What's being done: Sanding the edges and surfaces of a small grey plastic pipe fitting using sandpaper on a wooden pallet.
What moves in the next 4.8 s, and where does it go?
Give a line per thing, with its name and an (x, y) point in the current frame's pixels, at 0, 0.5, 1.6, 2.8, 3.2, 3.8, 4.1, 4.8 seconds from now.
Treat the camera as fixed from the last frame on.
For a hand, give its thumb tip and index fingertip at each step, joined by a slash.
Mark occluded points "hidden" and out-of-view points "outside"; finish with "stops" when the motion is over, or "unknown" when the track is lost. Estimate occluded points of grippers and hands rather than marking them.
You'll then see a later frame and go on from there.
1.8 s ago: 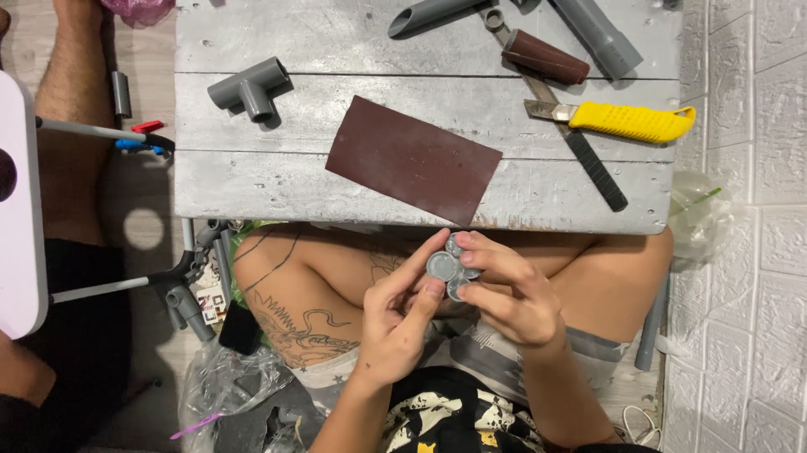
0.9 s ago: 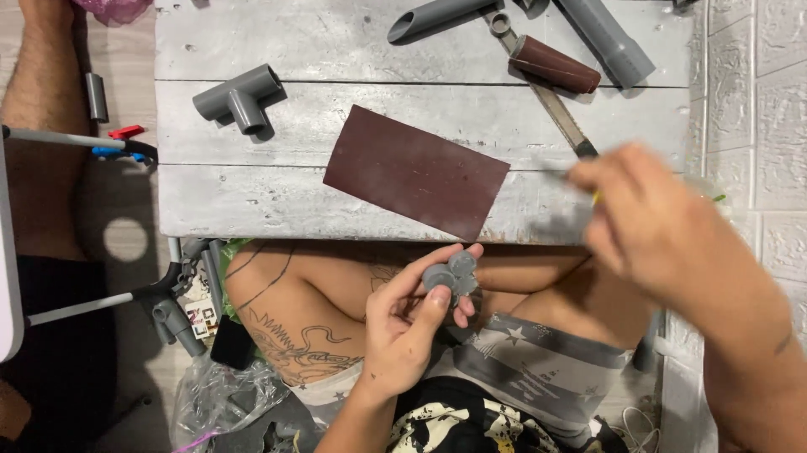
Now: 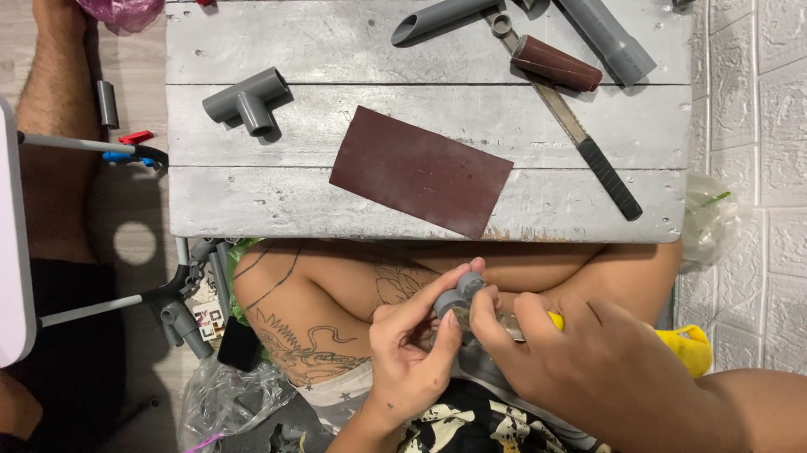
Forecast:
small grey lobed plastic fitting: (459, 297) (459, 303) (448, 281) (450, 295) (452, 293) (451, 285) (454, 279) (470, 306)
yellow utility knife: (586, 332) (590, 334) (587, 332) (608, 324) (583, 320) (588, 317) (584, 321) (702, 286)
left hand: (460, 322)/(467, 267) (460, 329)/(467, 272) (450, 311)/(441, 255) (454, 320)/(454, 268) (454, 321)/(454, 267) (456, 310)/(451, 261) (456, 305)/(451, 258) (479, 321)/(485, 283)
right hand: (531, 314)/(492, 280) (528, 307)/(500, 287) (530, 297)/(502, 279) (523, 309)/(492, 288) (519, 308)/(487, 279) (525, 285)/(501, 268) (514, 290)/(495, 261) (534, 312)/(517, 302)

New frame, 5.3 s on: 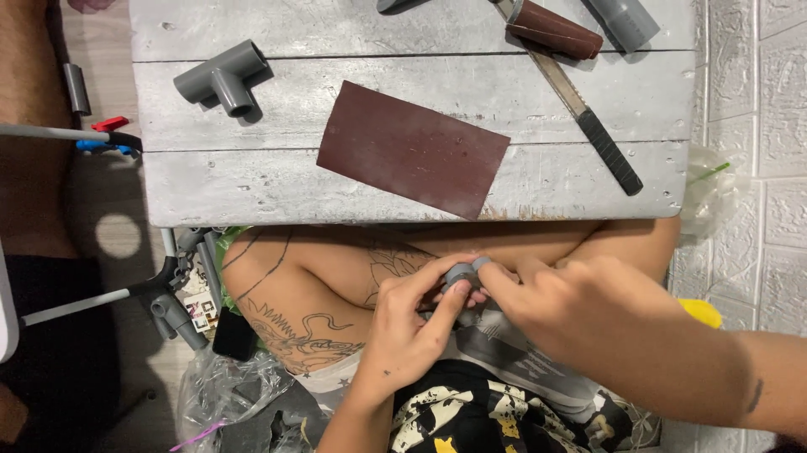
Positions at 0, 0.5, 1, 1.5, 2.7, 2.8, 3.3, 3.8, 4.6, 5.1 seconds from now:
small grey lobed plastic fitting: (464, 274) (459, 275) (443, 272) (444, 280) (439, 276) (439, 275) (442, 265) (448, 263) (448, 265) (444, 258)
yellow utility knife: (691, 310) (483, 293) hidden hidden (629, 318) (629, 317) (624, 320) (624, 313) hidden hidden
left hand: (464, 290)/(479, 260) (458, 284)/(469, 260) (445, 281)/(451, 246) (454, 291)/(457, 259) (448, 288)/(453, 253) (448, 287)/(452, 252) (449, 275)/(443, 242) (449, 276)/(445, 242) (453, 276)/(449, 238) (470, 253)/(466, 227)
right hand: (555, 284)/(536, 271) (523, 307)/(499, 271) (502, 304)/(496, 280) (488, 290)/(485, 273) (507, 289)/(479, 259) (504, 290)/(479, 259) (502, 274)/(487, 257) (494, 278)/(485, 259) (485, 274)/(483, 253) (468, 262)/(467, 254)

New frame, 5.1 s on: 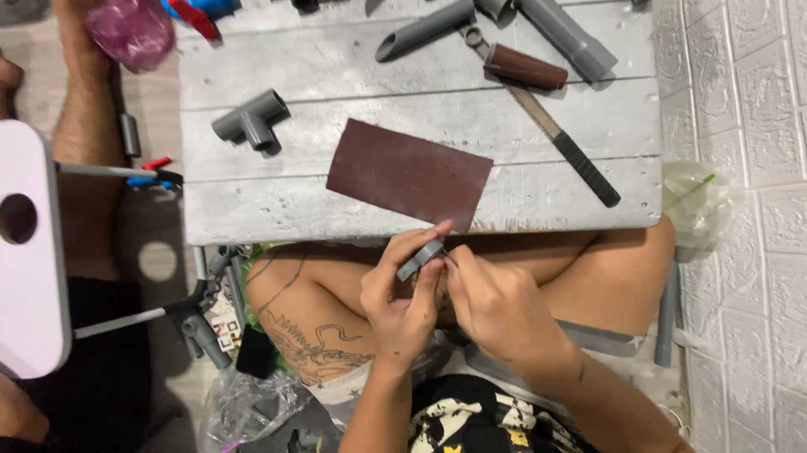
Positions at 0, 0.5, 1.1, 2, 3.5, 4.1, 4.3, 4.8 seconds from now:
small grey lobed plastic fitting: (420, 259) (423, 261) (425, 255) (424, 257) (424, 259) (381, 240) (374, 239) (404, 264)
yellow utility knife: hidden hidden hidden hidden hidden (518, 151) (494, 136) (494, 136)
left hand: (442, 254)/(438, 232) (440, 256)/(441, 235) (437, 252)/(442, 230) (440, 255)/(445, 232) (439, 257)/(440, 242) (386, 242)/(367, 222) (382, 239)/(365, 221) (405, 264)/(393, 252)
right hand: (446, 265)/(449, 259) (449, 265)/(442, 262) (447, 259)/(438, 256) (447, 259)/(439, 290) (460, 269)/(470, 302) (481, 144)/(465, 83) (422, 198)/(400, 155) (420, 280)/(412, 247)

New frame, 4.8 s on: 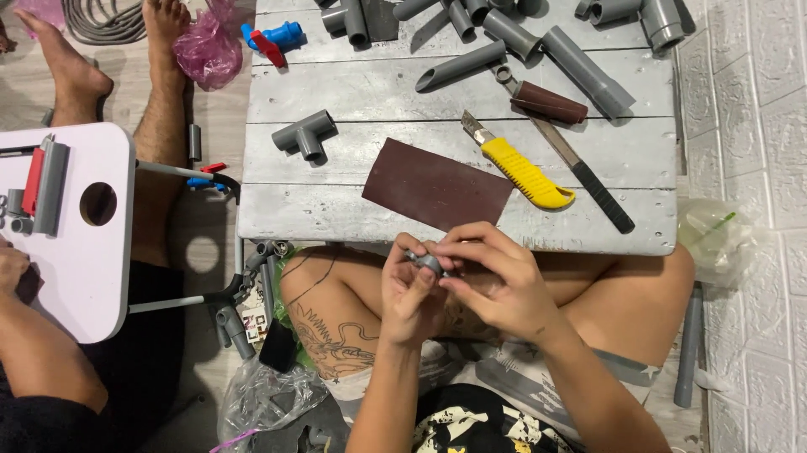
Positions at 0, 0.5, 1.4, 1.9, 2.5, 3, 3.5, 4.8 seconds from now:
small grey lobed plastic fitting: (429, 264) (447, 291) (446, 290) (438, 256) (443, 185) hidden hidden (454, 214)
left hand: (429, 265)/(419, 256) (441, 303)/(429, 278) (444, 321)/(436, 264) (452, 278)/(435, 227) (409, 203)/(387, 164) (404, 201)/(378, 158) (402, 199)/(378, 154) (452, 248)/(396, 147)
right hand: (443, 278)/(438, 247) (467, 309)/(458, 303) (455, 322)/(460, 314) (449, 277)/(443, 261) (446, 202)/(427, 186) (403, 189)/(381, 169) (418, 193)/(392, 178) (467, 262)/(441, 217)

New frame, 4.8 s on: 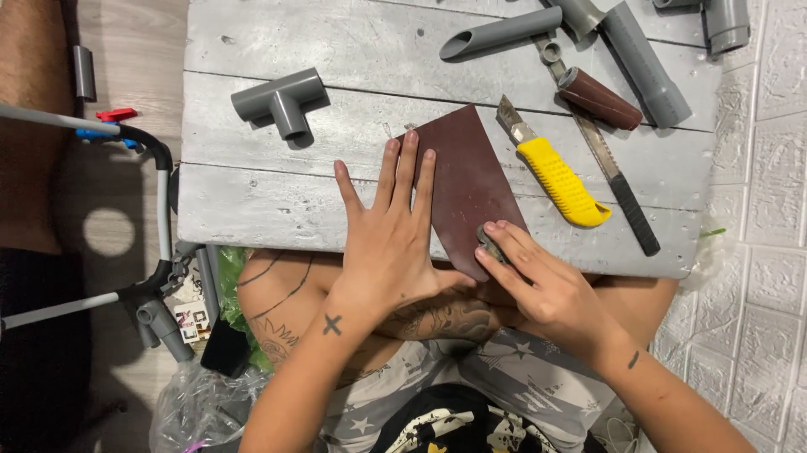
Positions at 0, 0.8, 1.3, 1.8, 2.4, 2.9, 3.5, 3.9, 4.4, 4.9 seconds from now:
small grey lobed plastic fitting: (490, 244) (487, 231) (463, 194) (455, 172) (472, 199) (464, 187) (492, 231) (519, 253) (592, 263) (540, 254)
flat maroon sandpaper sheet: (464, 195) (454, 173) (453, 173) (452, 174) (452, 175) (451, 174) (457, 181) (458, 172) stops
left hand: (481, 280)/(423, 149) (473, 250)/(409, 125) (473, 251)/(410, 125) (475, 255)/(408, 126) (479, 254)/(408, 126) (476, 256)/(408, 126) (480, 261)/(419, 132) (505, 276)/(521, 229) (512, 353)/(505, 354) (468, 289)/(476, 283)
right hand: (498, 299)/(480, 252) (496, 263)/(475, 232) (468, 228)/(450, 197) (458, 211)/(443, 175) (475, 233)/(460, 199) (466, 221)/(450, 184) (505, 242)/(498, 220) (526, 249)/(527, 221) (566, 275)/(631, 200) (516, 268)/(553, 222)

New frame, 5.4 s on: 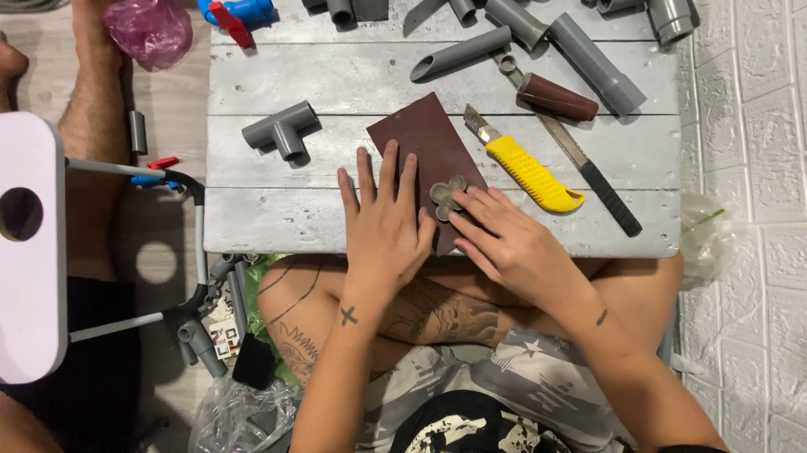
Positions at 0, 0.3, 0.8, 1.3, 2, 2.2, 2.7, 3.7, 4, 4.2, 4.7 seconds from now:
small grey lobed plastic fitting: (448, 198) (444, 200) (465, 226) (457, 200) (466, 216) (454, 196) (465, 213) (456, 205) (442, 180) (429, 187) (424, 189)
flat maroon sandpaper sheet: (431, 172) (436, 174) (441, 181) (440, 170) (440, 170) (438, 168) (439, 163) (431, 164) (440, 214) (454, 198) (448, 176)
left hand: (421, 211)/(411, 156) (444, 241)/(418, 161) (455, 251)/(421, 145) (452, 241)/(415, 135) (452, 234)/(418, 129) (452, 233)/(417, 129) (449, 237)/(414, 123) (463, 236)/(407, 131) (462, 262)/(416, 207) (398, 182)/(395, 155) (407, 112)/(369, 101)
right hand: (459, 235)/(444, 209) (446, 221)/(431, 197) (473, 243)/(449, 218) (457, 220)/(442, 193) (467, 233)/(450, 210) (458, 210)/(441, 189) (467, 238)/(455, 210) (478, 230)/(454, 197) (443, 207)/(427, 187) (425, 202)/(414, 186) (433, 208)/(422, 188)

